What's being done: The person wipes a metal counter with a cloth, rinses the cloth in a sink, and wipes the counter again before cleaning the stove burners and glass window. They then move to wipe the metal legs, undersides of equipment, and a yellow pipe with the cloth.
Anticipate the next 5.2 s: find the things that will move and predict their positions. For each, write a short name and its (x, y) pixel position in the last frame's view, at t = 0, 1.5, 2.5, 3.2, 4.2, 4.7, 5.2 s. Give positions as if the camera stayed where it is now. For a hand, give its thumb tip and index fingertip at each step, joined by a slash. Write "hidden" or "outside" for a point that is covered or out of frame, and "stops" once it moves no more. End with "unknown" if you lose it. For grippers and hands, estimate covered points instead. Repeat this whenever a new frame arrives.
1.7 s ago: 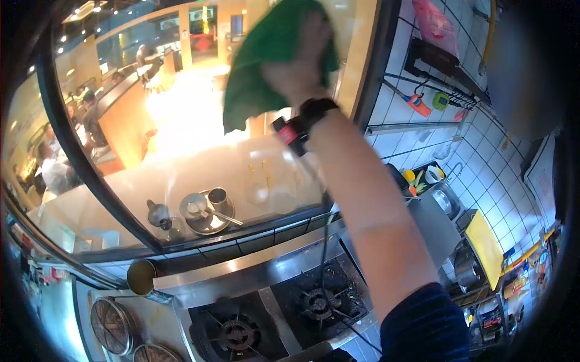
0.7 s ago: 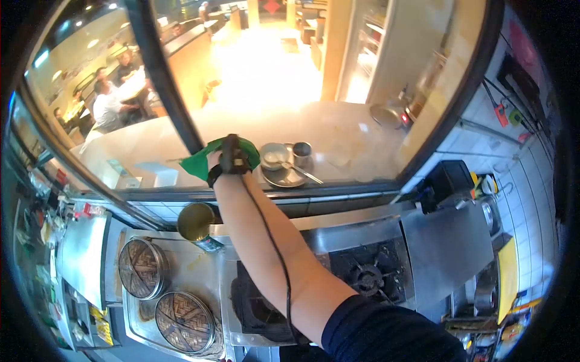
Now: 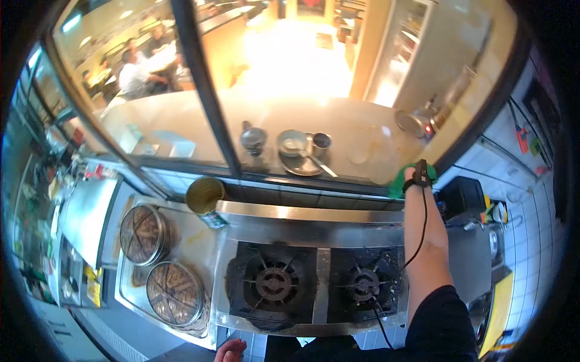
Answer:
green cleaning cloth: (410, 179) (227, 205) (424, 230) (292, 238) (401, 239) (411, 282) (404, 285)
left hand: (228, 353)/(234, 343) (207, 361)/(211, 350) outside (219, 361)/(225, 353) (283, 357)/(287, 346) (375, 344)/(375, 333) (365, 339)/(366, 328)
right hand: (404, 162)/(407, 164) (228, 213)/(214, 201) (417, 234)/(424, 223) (256, 230)/(276, 233) (389, 247)/(387, 241) (403, 304)/(403, 293) (399, 300)/(395, 288)

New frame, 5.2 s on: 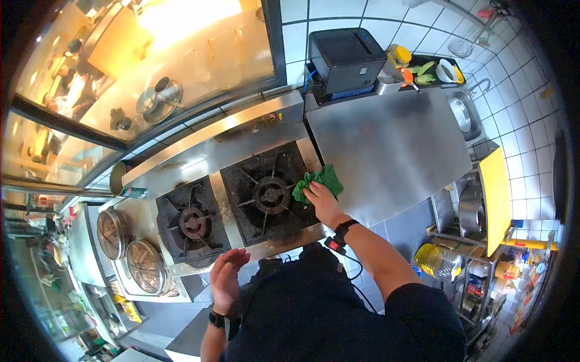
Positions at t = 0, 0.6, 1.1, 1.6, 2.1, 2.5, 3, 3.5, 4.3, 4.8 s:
green cleaning cloth: (319, 185) (316, 208) (327, 214) (226, 256) (172, 272) (157, 228) (174, 184) (214, 180) (237, 252) (206, 184)
left hand: (229, 264)/(237, 250) (279, 239)/(280, 224) (334, 241)/(343, 226) (232, 277)/(238, 265) (177, 279)/(175, 266) (158, 234)/(156, 220) (179, 184)/(174, 178) (223, 189)/(222, 174) (236, 256)/(233, 244) (194, 182)/(193, 171)
right hand: (319, 204)/(307, 191) (331, 221)/(324, 211) (351, 236)/(355, 227) (363, 240)/(364, 234) (350, 241)/(351, 236) (376, 281)/(378, 279) (370, 314)/(372, 313) (381, 309)/(383, 306) (406, 282)/(407, 281) (388, 304)/(390, 301)

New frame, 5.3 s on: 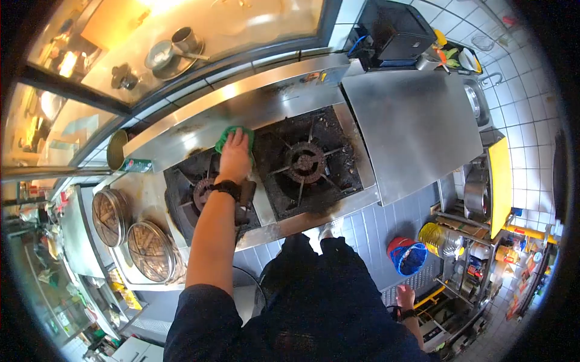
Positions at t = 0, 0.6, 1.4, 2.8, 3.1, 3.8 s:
green cleaning cloth: (235, 139) (269, 223) (182, 247) (325, 95) (350, 116) (362, 148)
left hand: (243, 152)/(244, 134) (278, 239)/(283, 223) (190, 254)/(186, 243) (332, 105)/(331, 102) (353, 130)/(356, 122) (358, 161)/(362, 155)
right hand: (399, 288)/(400, 287) (408, 249)/(409, 247) (417, 241)/(417, 235) (405, 306)/(401, 308) (403, 302)/(403, 304) (398, 312)/(397, 311)

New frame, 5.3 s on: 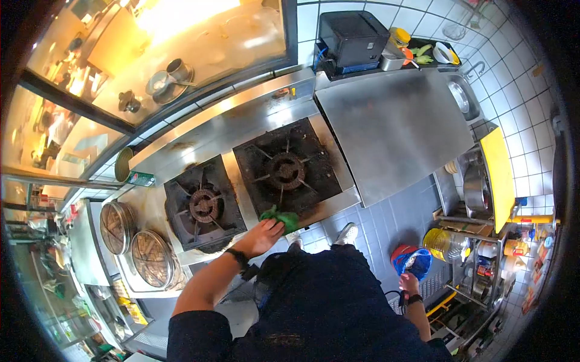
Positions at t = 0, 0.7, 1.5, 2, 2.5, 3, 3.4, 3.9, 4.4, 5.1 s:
green cleaning cloth: (280, 220) (224, 150) (281, 219) (457, 139) (480, 121) (460, 94) (454, 98) (456, 101) (458, 106) (461, 106)
left hand: (274, 239)/(281, 229) (228, 164)/(229, 157) (289, 221)/(284, 218) (454, 142)/(455, 135) (483, 122)/(478, 117) (470, 107)/(464, 102) (466, 103)/(463, 98) (455, 99)/(454, 96) (459, 100)/(455, 100) (464, 101)/(462, 102)
right hand: (400, 278)/(400, 277) (397, 297)/(399, 296) (433, 286)/(433, 285) (485, 179)/(480, 175) (481, 121)/(477, 119) (462, 96)/(460, 93) (460, 106)/(455, 103) (459, 103)/(456, 102) (457, 110)/(456, 109) (456, 109)/(454, 105)

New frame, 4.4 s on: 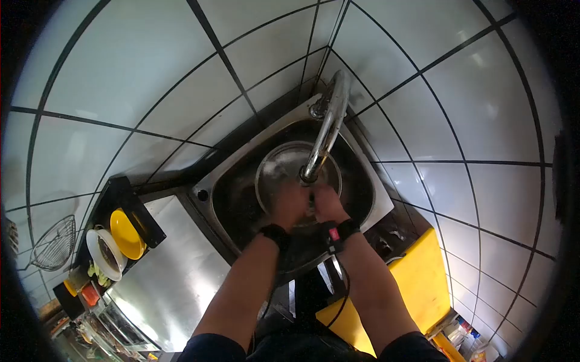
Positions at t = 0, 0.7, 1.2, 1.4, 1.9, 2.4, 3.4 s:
green cleaning cloth: (309, 197) (318, 197) (292, 174) (317, 197) (308, 186) (308, 192) (303, 204)
left hand: (304, 191)/(299, 189) (315, 198)/(313, 196) (298, 188)/(294, 184) (313, 193)/(308, 193) (292, 198)/(294, 188) (292, 199)/(295, 193) (288, 217)/(295, 208)
right hand: (312, 203)/(313, 194) (309, 199)/(308, 185) (311, 201)/(310, 179) (309, 206)/(308, 179) (316, 194)/(318, 180) (327, 169)/(330, 157) (317, 191)/(305, 187)

